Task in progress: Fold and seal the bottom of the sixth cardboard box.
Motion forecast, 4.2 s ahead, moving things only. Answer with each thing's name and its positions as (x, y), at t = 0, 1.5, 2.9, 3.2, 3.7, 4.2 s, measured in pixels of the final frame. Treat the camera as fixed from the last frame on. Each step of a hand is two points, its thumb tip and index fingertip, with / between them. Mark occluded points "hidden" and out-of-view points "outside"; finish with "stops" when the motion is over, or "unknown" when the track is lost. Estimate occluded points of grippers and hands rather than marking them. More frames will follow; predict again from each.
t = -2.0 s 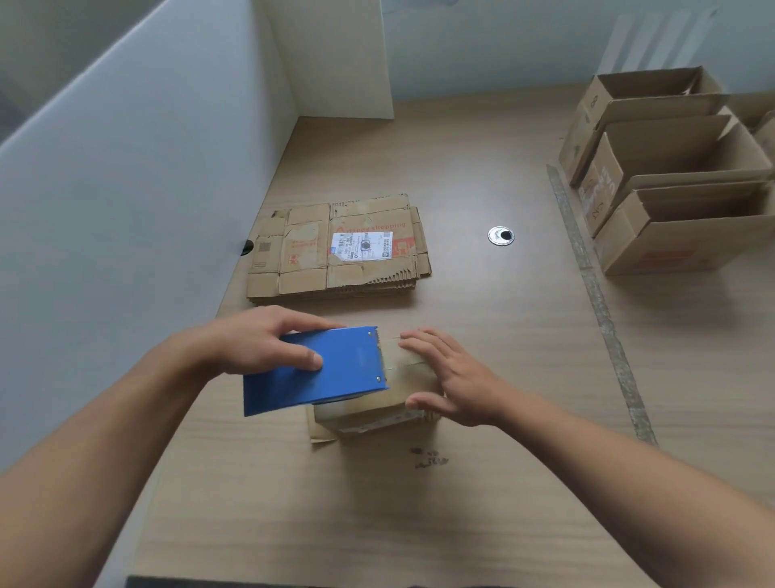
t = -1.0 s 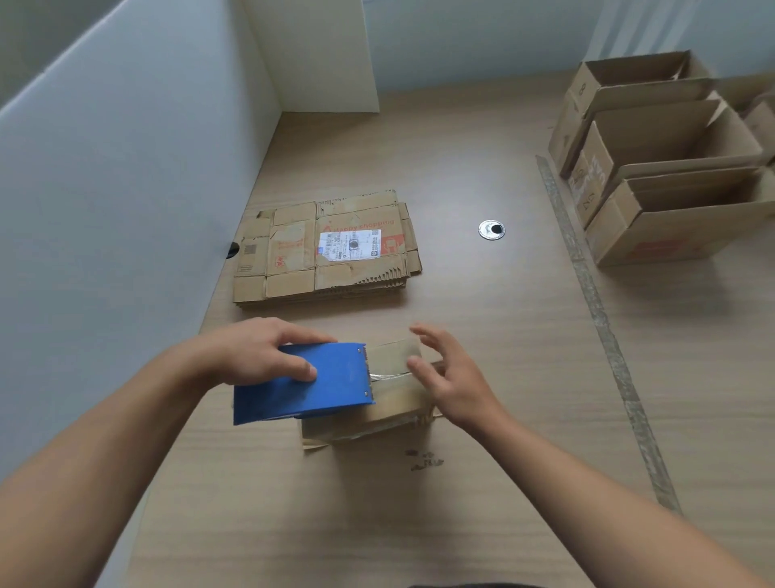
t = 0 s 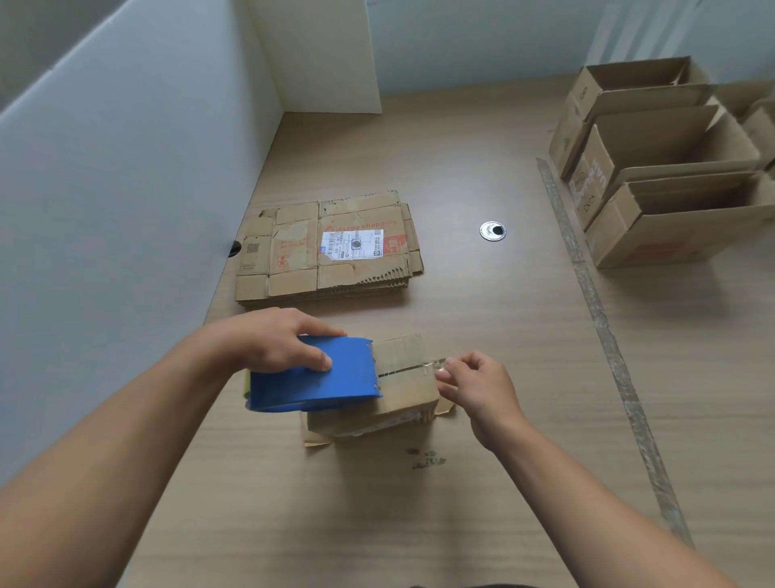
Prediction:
blue tape dispenser: (315, 375) (293, 369) (198, 393) (226, 400) (260, 414) (279, 417)
small cardboard box with torn label: (380, 395) (368, 391) (349, 388) (343, 389) (353, 397) (351, 395)
left hand: (333, 357)/(347, 330) (301, 359)/(326, 333) (211, 388)/(240, 364) (234, 389)/(260, 369) (260, 408)/(293, 382) (286, 399)/(302, 377)
right hand: (447, 362)/(447, 371) (399, 399)/(393, 364) (395, 392)/(377, 361) (391, 394)/(368, 365) (322, 407)/(320, 361) (330, 406)/(325, 362)

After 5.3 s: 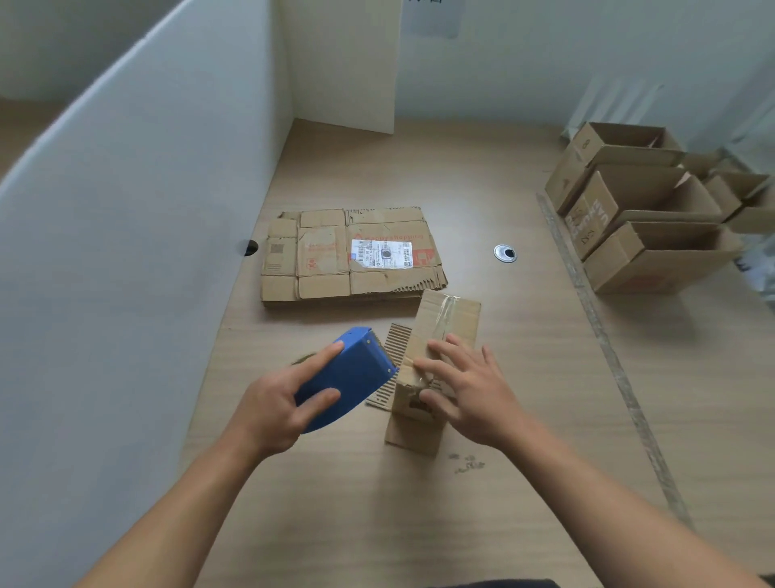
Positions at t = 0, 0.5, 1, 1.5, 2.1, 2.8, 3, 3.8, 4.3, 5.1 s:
blue tape dispenser: (343, 377) (362, 374) (386, 385) (348, 383) (358, 360) (348, 353) (353, 354) (356, 356) (356, 359) (305, 363)
small cardboard box with torn label: (431, 361) (449, 361) (449, 361) (449, 361) (449, 361) (449, 361) (449, 361) (447, 352) (445, 352) (433, 342)
left hand: (332, 396)/(339, 343) (357, 395)/(369, 360) (367, 400)/(395, 347) (353, 381)/(387, 344) (374, 354)/(400, 332) (370, 348)/(388, 329) (373, 349)/(391, 329) (377, 349)/(394, 326) (375, 353)/(393, 327) (318, 353)/(338, 324)
right hand: (420, 393)/(413, 362) (416, 353)/(409, 307) (445, 361)/(453, 374) (518, 405)/(520, 426) (497, 408)/(499, 427) (461, 390)/(470, 393) (463, 402)/(464, 415) (465, 393)/(459, 368) (451, 390)/(432, 345) (441, 375)/(433, 346)

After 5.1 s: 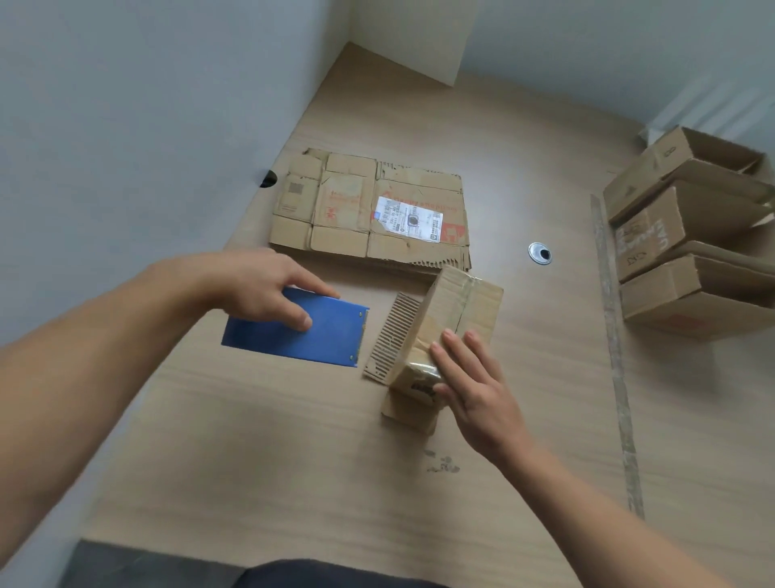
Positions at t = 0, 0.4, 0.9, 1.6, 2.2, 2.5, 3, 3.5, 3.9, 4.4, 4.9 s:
blue tape dispenser: (298, 327) (333, 329) (378, 330) (403, 333) (329, 345) (354, 355) (367, 364) (384, 378) (372, 374) (378, 376) (411, 386)
small cardboard box with torn label: (443, 341) (440, 340) (441, 340) (441, 350) (455, 358) (464, 380) (489, 371) (504, 379) (483, 353) (468, 346) (464, 352)
left hand: (314, 320)/(343, 293) (346, 318)/(370, 289) (382, 308)/(411, 283) (388, 322)/(399, 311) (337, 326)/(347, 284) (358, 337)/(366, 293) (373, 345)/(379, 299) (388, 359)/(388, 313) (374, 353)/(373, 307) (379, 371)/(383, 317) (396, 413)/(415, 373)
right hand: (442, 374)/(441, 340) (437, 375)/(441, 339) (432, 376)/(436, 340) (431, 374)/(428, 344) (416, 365)/(436, 319) (469, 400)/(463, 326) (525, 401)/(493, 344) (470, 399)/(474, 355) (464, 393)/(453, 363) (452, 390)/(449, 354) (479, 370)/(470, 330)

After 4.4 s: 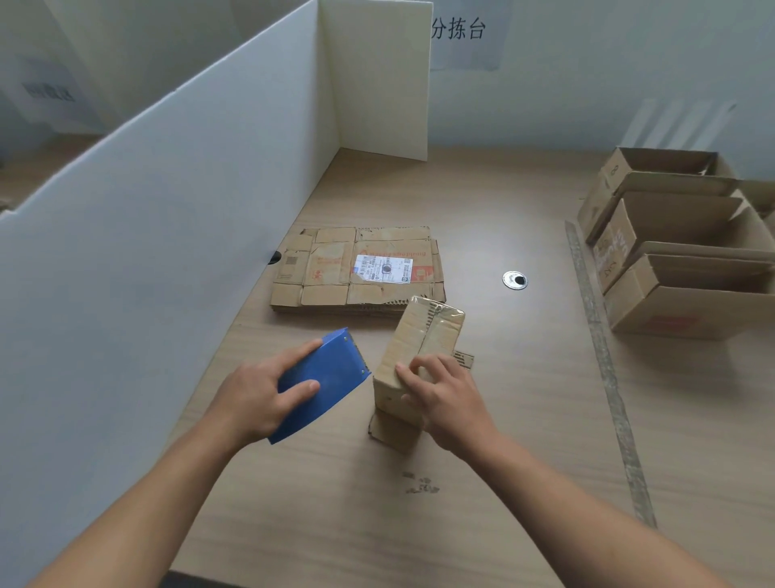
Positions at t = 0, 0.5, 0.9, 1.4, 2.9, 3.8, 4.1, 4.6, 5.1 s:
blue tape dispenser: (318, 384) (323, 379) (335, 380) (348, 393) (326, 397) (320, 396) (324, 394) stops
left hand: (318, 379)/(321, 336) (312, 402)/(325, 368) (325, 403)/(341, 373) (329, 408)/(351, 360) (336, 387)/(356, 367) (334, 384)/(354, 359) (338, 383)/(358, 359) (337, 386)/(358, 359) (333, 389)/(352, 367)
right hand: (406, 402)/(400, 370) (402, 371)/(396, 340) (387, 363)/(379, 320) (403, 369)/(403, 379) (443, 385)/(441, 396) (433, 394)/(440, 401) (437, 394)/(412, 351) (436, 390)/(405, 358) (433, 390)/(405, 359)

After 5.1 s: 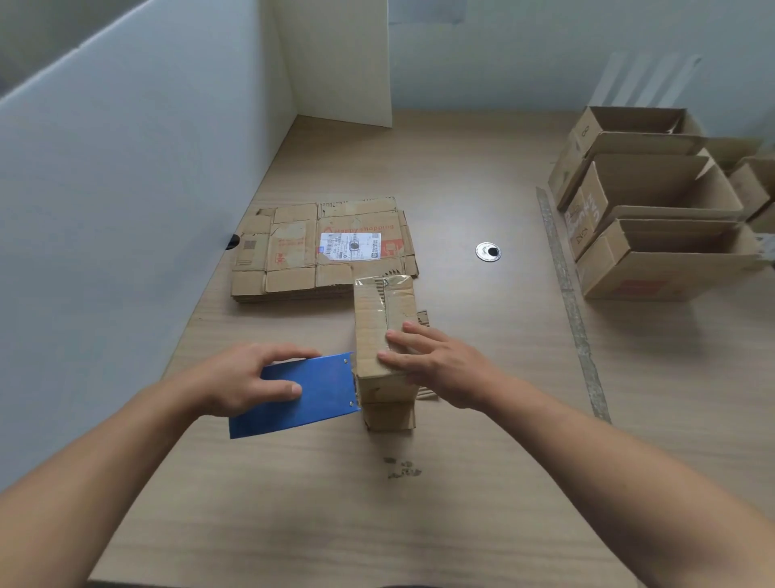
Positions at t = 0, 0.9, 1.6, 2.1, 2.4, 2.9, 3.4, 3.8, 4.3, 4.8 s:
blue tape dispenser: (295, 396) (256, 382) (301, 381) (272, 410) (253, 416) (228, 416) (249, 427) stops
small cardboard box with torn label: (387, 347) (384, 345) (386, 344) (399, 366) (390, 373) (391, 380) (386, 385) (390, 384) (386, 394) (386, 394)
left hand: (300, 390)/(321, 362) (285, 367)/(303, 338) (317, 360)/(329, 333) (301, 388)/(306, 347) (291, 409)/(287, 365) (313, 388)/(303, 367) (361, 426)/(331, 366) (352, 420)/(323, 361) (367, 394)/(345, 356) (361, 385)/(326, 349)
right hand: (410, 374)/(378, 346) (425, 379)/(365, 359) (408, 372)/(362, 355) (380, 408)/(374, 364) (375, 377)/(382, 343) (422, 343)/(434, 308) (433, 369)/(439, 340) (442, 379)/(440, 347) (416, 365)/(439, 347) (427, 360)/(429, 347)

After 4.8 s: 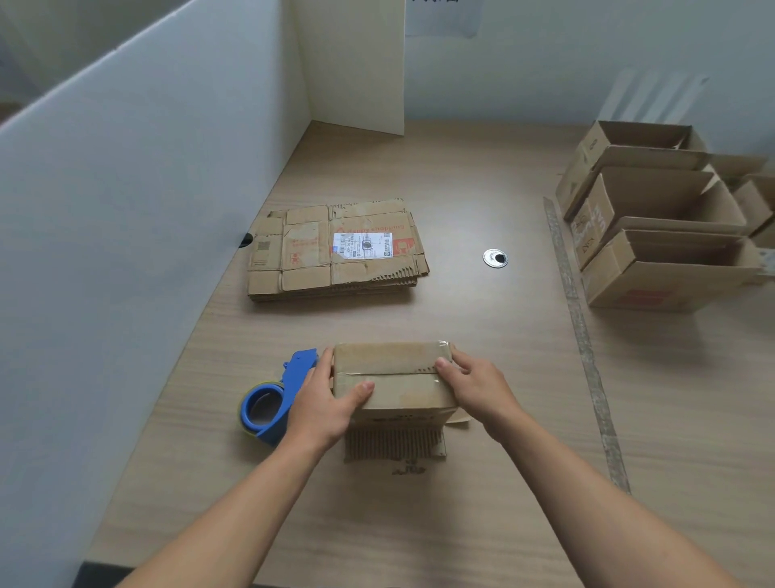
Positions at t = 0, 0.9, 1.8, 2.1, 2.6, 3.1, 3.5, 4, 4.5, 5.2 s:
small cardboard box with torn label: (394, 390) (394, 383) (411, 378) (416, 389) (434, 409) (420, 378) (414, 355) (417, 338) (428, 310) (434, 294)
left hand: (370, 380)/(336, 345) (359, 357)/(331, 329) (353, 341)/(340, 317) (367, 355)/(350, 319) (376, 387)/(376, 330) (363, 368)/(356, 312) (377, 336)/(354, 295) (366, 330)/(367, 296) (367, 335)/(370, 312) (367, 326)/(368, 312)
right hand: (435, 358)/(436, 347) (447, 387)/(446, 350) (451, 337)/(447, 317) (438, 355)/(448, 329) (466, 345)/(461, 333) (479, 323)/(474, 295) (459, 329)/(466, 321) (467, 334)/(469, 332) (473, 329)/(492, 289) (480, 318)/(496, 279)

